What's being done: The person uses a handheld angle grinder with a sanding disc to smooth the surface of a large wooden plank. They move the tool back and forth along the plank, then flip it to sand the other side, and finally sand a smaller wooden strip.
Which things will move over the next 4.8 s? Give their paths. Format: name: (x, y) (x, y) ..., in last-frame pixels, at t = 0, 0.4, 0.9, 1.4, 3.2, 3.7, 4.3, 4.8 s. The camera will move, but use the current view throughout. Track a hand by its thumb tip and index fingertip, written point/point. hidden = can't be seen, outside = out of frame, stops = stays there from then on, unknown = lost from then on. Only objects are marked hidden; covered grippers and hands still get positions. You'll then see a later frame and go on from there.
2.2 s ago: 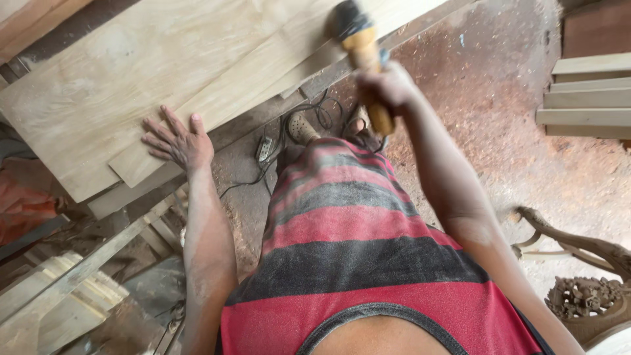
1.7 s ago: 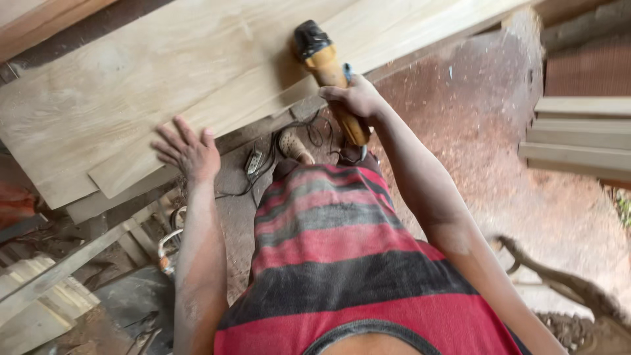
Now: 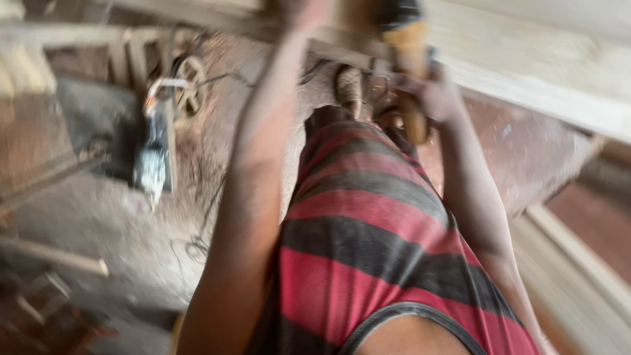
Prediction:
yellow angle grinder: (407, 57) (529, 96) (457, 91) (484, 100) (433, 94) (443, 95) (397, 86) (535, 132)
long narrow wooden plank: hidden (392, 54) (431, 76) hidden hidden hidden (359, 28) (413, 49)
right hand: (403, 84)/(401, 72) (525, 97)/(511, 94) (448, 105)/(444, 103) (469, 110)/(465, 109) (421, 108)/(418, 100) (428, 104)/(424, 100) (386, 103)/(391, 96) (527, 132)/(514, 129)

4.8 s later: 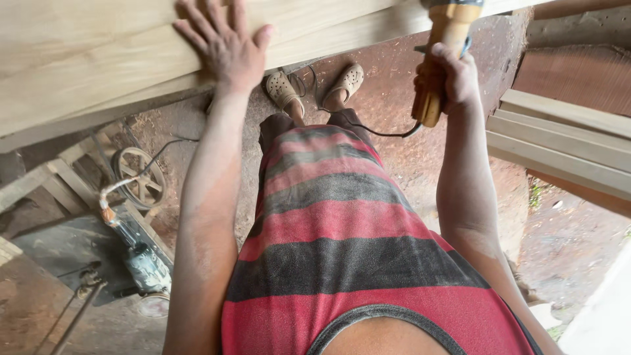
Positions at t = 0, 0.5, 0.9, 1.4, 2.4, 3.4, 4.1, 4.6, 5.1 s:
yellow angle grinder: (446, 41) (396, 47) (505, 26) (451, 20) (471, 40) (394, 46) (329, 56) (386, 32) (479, 8)
long narrow wooden plank: (296, 30) (314, 24) (341, 18) (341, 18) (341, 18) hidden (230, 29) (266, 26) (305, 9)
left hand: (264, 17)/outside outside outside outside outside unknown
right hand: (436, 47)/(427, 49) (390, 61)/(391, 61) (495, 31)/(486, 34) (444, 41)/(440, 40) (467, 59)/(463, 55) (392, 64)/(389, 60) (328, 81)/(325, 66) (377, 45)/(374, 43) (469, 13)/(459, 16)

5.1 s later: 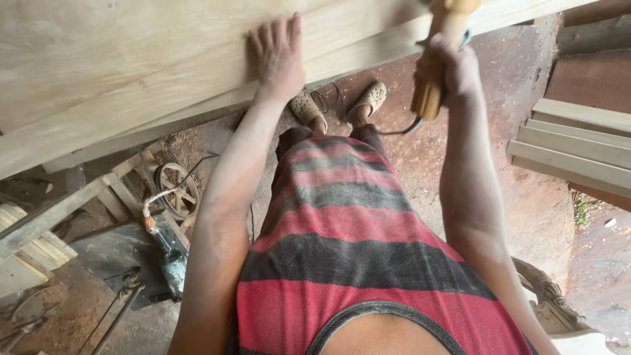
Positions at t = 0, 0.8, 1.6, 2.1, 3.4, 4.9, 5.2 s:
yellow angle grinder: (446, 35) (468, 61) (483, 66) (453, 63) (474, 60) (458, 57) (488, 55)
long narrow wooden plank: (296, 41) (300, 46) (325, 42) stops
left hand: (285, 57)/(290, 8) (229, 86)/(221, 36) (292, 37)/(270, 4) (300, 22)/outside (263, 35)/(240, 7) (265, 31)/(242, 4) (267, 32)/(246, 5)
right hand: (434, 40)/(430, 43) (451, 70)/(447, 70) (471, 69)/(460, 70) (441, 80)/(442, 78) (465, 66)/(460, 66) (443, 71)/(441, 67) (476, 59)/(468, 58)

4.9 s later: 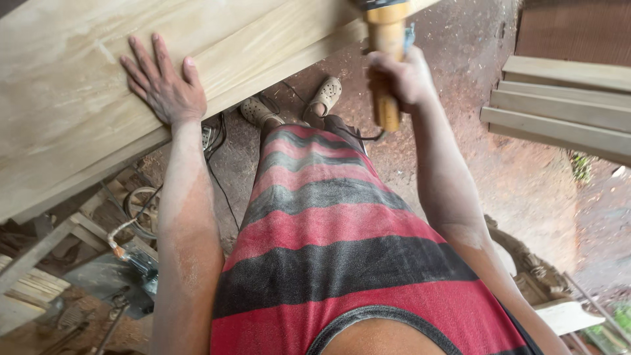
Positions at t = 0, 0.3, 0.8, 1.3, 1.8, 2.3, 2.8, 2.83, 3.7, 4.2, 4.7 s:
yellow angle grinder: (386, 41) (418, 32) (429, 21) (416, 27) (496, 19) (452, 14) outside outside outside (343, 48) (433, 9)
left hand: (185, 54)/(155, 31) (187, 56)/(158, 32) (188, 56)/(157, 33) (182, 52)/(152, 26) (183, 52)/(154, 27) (189, 49)/(159, 24) (190, 48)/(160, 24) (190, 47)/(160, 23) (188, 46)/(158, 20) (190, 44)/(161, 20) (201, 40)/(170, 17)
right hand: (374, 60)/(373, 54) (406, 40)/(401, 38) (417, 23)/(412, 24) (402, 39)/(402, 34) outside outside outside outside outside (339, 67)/(345, 61) (422, 11)/(418, 15)

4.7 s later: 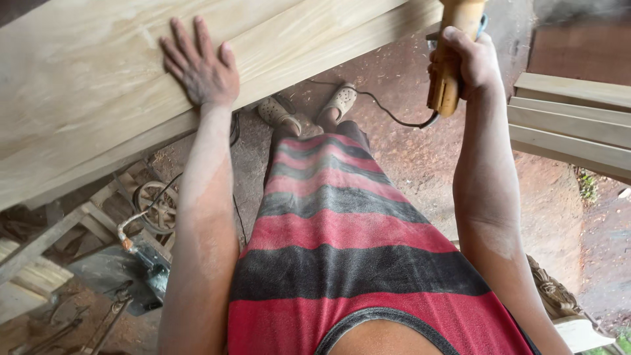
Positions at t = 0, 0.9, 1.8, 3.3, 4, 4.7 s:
yellow angle grinder: (456, 32) (403, 44) (384, 28) (349, 63) (423, 97) (458, 63)
long narrow wooden plank: (286, 41) (286, 41) (286, 41) (239, 30) (211, 42) (220, 50)
left hand: (223, 40)/(195, 15) (170, 45)/(142, 27) (168, 48)/(140, 27) (229, 72)/(203, 19) (235, 55)/(220, 43) (215, 69)/(200, 63)
right hand: (446, 32)/(440, 35) (390, 53)/(387, 53) (375, 37)/(374, 39) (342, 85)/(343, 76) (407, 121)/(405, 100) (447, 73)/(439, 63)

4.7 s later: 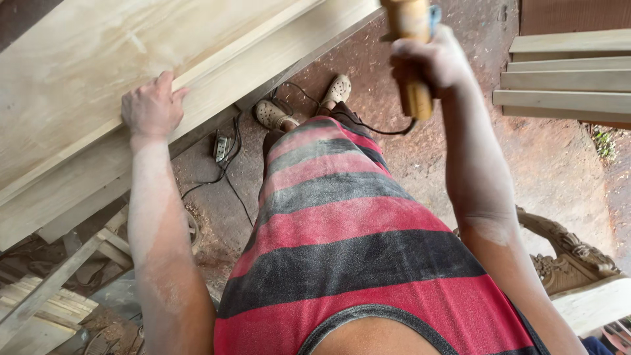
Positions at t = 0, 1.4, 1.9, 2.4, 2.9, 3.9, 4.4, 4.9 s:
yellow angle grinder: (410, 35) (445, 66) (359, 75) (333, 76) (332, 79) (427, 55) (458, 43) (422, 13)
long narrow wooden plank: (207, 69) (168, 84) (148, 84) (145, 83) (144, 82) (123, 75) (77, 97) (77, 97)
left hand: (185, 90)/(170, 86) (216, 56)/(209, 37) (217, 63)/(214, 53) (214, 66)/(213, 57) (216, 62)/(214, 56) (214, 32)/(198, 16) (283, 24)/(279, 4) (404, 118)/(408, 114)
right hand: (399, 48)/(393, 38) (443, 80)/(423, 65) (376, 90)/(343, 82) (347, 89)/(316, 92) (349, 91)/(314, 95) (435, 76)/(399, 74) (465, 61)/(420, 48) (423, 38)/(393, 25)

